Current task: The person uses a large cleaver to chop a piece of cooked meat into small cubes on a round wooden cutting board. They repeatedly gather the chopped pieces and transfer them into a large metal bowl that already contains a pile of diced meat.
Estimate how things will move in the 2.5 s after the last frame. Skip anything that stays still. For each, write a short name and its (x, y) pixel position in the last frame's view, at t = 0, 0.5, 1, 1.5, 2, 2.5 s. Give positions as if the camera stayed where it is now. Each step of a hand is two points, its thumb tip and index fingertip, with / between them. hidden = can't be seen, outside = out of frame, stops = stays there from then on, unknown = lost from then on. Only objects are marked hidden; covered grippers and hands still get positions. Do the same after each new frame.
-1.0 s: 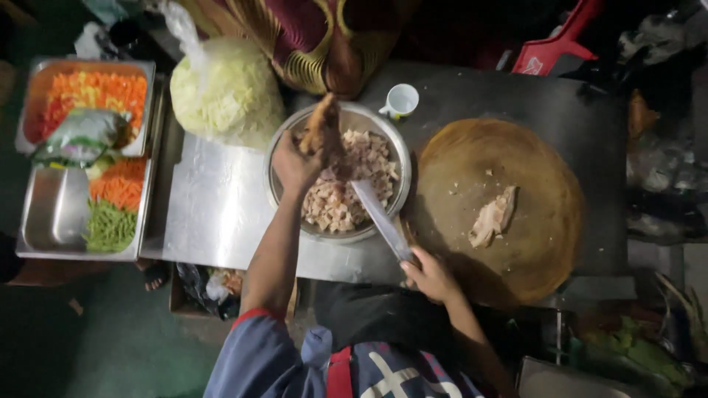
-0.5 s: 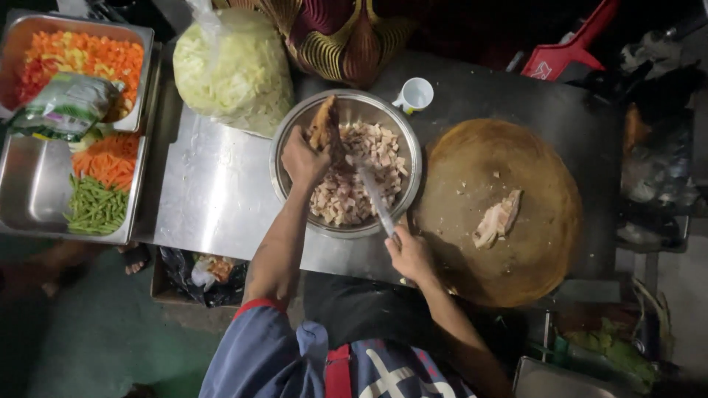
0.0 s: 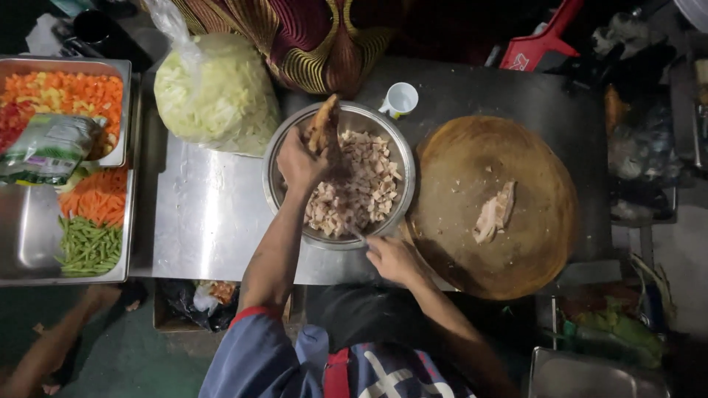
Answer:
large piece of browned cooked chicken: (325, 133) (310, 116) (320, 105) (330, 148) stops
large steel cleaver: (360, 234) (372, 224) (376, 217) (408, 230) (432, 246) (454, 256)
left hand: (328, 151)/(307, 140) (311, 138)/(289, 121) (313, 136)/(290, 114) (316, 142)/(294, 143) (345, 195)/(331, 178) (322, 163)/(294, 137)
right hand: (369, 253)/(365, 239) (375, 245)/(380, 235) (379, 241)/(384, 234) (411, 265)/(413, 256) (431, 284)/(430, 275) (447, 292)/(447, 287)

